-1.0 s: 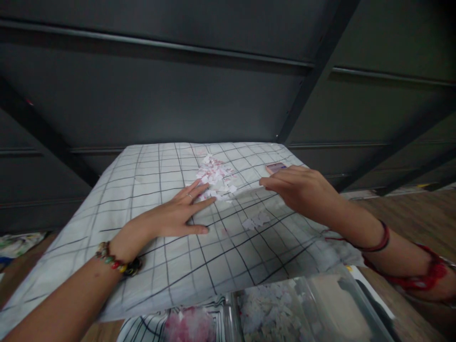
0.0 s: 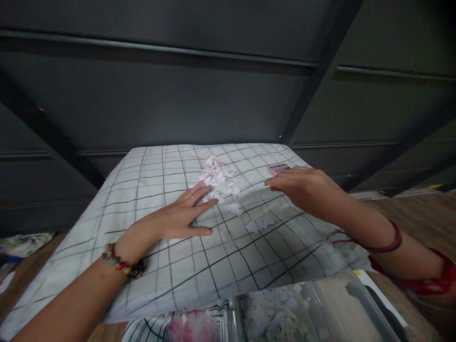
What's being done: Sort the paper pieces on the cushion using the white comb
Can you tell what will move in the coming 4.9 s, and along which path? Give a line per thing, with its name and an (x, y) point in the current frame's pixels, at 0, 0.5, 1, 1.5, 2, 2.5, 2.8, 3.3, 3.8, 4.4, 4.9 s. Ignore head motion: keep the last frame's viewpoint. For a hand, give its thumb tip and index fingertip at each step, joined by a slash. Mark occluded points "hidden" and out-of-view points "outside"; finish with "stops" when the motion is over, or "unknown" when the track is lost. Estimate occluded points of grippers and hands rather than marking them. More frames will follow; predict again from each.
white comb: (256, 190) (254, 192) (258, 188) (264, 192) (254, 187) (266, 190) (257, 176) (264, 174) (262, 182) (265, 180) (266, 179)
left hand: (210, 234)/(216, 202) (210, 235)/(216, 201) (210, 235)/(217, 201) (213, 233)/(218, 203) (213, 232)/(224, 202) (213, 235)/(226, 200) unknown
right hand: (282, 182)/(270, 193) (280, 184)/(264, 192) (285, 182)/(267, 189) (287, 181)/(273, 187) (264, 173)/(256, 182) (276, 171)/(270, 182) (275, 166)/(266, 174) (281, 164)/(272, 170) (280, 171)/(269, 177) (284, 172)/(274, 176) (284, 170)/(276, 175)

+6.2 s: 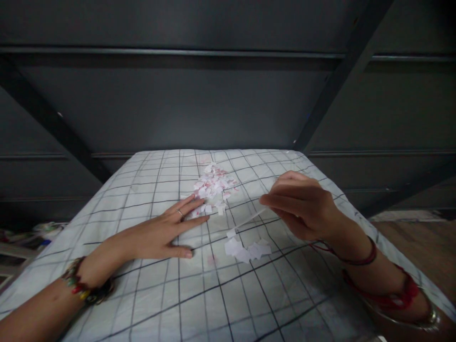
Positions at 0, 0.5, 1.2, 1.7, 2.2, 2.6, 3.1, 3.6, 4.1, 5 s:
white comb: (256, 214) (249, 204) (247, 203) (247, 197) (247, 204) (252, 203) (253, 201) (253, 205) (257, 205) (253, 206)
right hand: (275, 203)/(261, 206) (272, 199)/(256, 199) (271, 197)/(255, 197) (270, 195)/(255, 194) (267, 201)/(254, 200) (273, 199)/(262, 201) (271, 197)/(262, 198) (273, 200)/(264, 202) (277, 199)/(268, 203) (274, 200)/(263, 203)

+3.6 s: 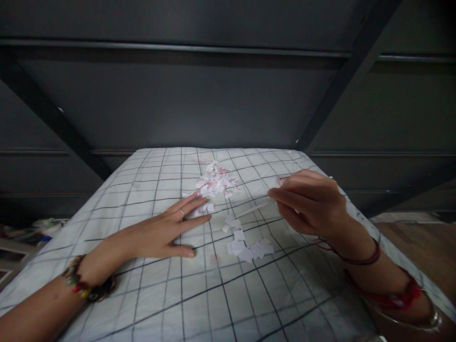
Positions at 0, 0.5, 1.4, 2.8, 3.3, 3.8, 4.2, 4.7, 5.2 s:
white comb: (258, 204) (262, 204) (258, 205) (275, 217) (275, 212) (278, 213) (276, 213) (278, 210) (277, 201)
right hand: (278, 199)/(269, 201) (282, 199)/(274, 202) (279, 199)/(268, 202) (292, 202)/(284, 208) (294, 198)/(286, 203) (296, 197)/(290, 203) (293, 196)/(286, 201) (296, 195)/(290, 201) (296, 187)/(291, 191)

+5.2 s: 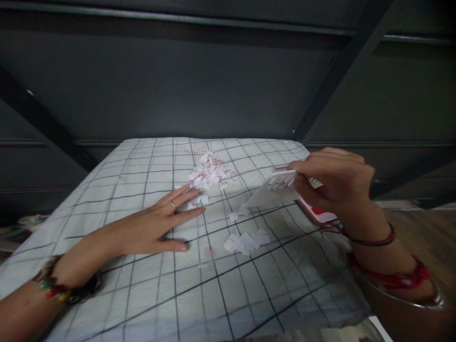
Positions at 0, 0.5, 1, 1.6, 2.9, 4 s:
white comb: (274, 191) (262, 197) (259, 198) (261, 203) (256, 214) (247, 201)
right hand: (293, 175)/(288, 180) (282, 186)/(274, 190) (278, 187)/(270, 190) (275, 192)/(264, 198) (280, 204)/(267, 205) (269, 197)/(259, 195)

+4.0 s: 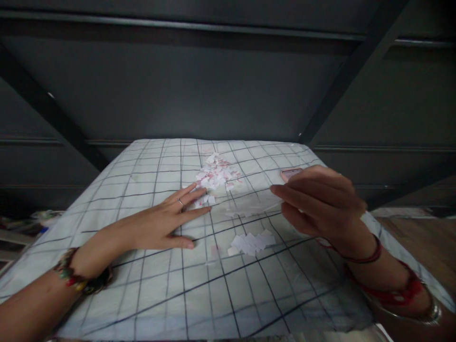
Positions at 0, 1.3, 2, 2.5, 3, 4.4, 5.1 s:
white comb: (255, 202) (271, 254) (288, 304) outside (262, 249) hidden (254, 170)
small bunch of plain white paper pieces: (253, 243) (259, 266) (270, 300) hidden hidden hidden hidden
left hand: (193, 246)/(214, 210) (195, 263)/(217, 217) (195, 287)/(227, 239) (195, 291)/(231, 245) (189, 258)/(212, 206) (108, 327)/(141, 246) (186, 224)/(193, 174)
right hand: (277, 199)/(268, 197) (296, 230)/(286, 235) (348, 307)/(320, 290) unknown

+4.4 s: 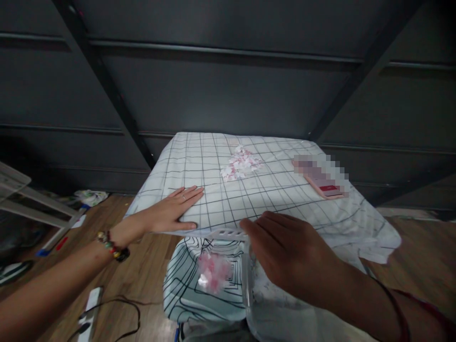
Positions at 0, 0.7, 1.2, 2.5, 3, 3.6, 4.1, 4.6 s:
white comb: (229, 232) (280, 148) (275, 155) (267, 159) (268, 158) (267, 156) stops
left hand: (197, 228)/(205, 194) (232, 183)/(234, 154) (240, 194)/(248, 156) unknown
right hand: (256, 234)/(241, 230) (294, 143)/(284, 140) (292, 147)/(277, 148) (286, 152)/(275, 156) (281, 155)/(275, 155) (279, 156)/(274, 154) stops

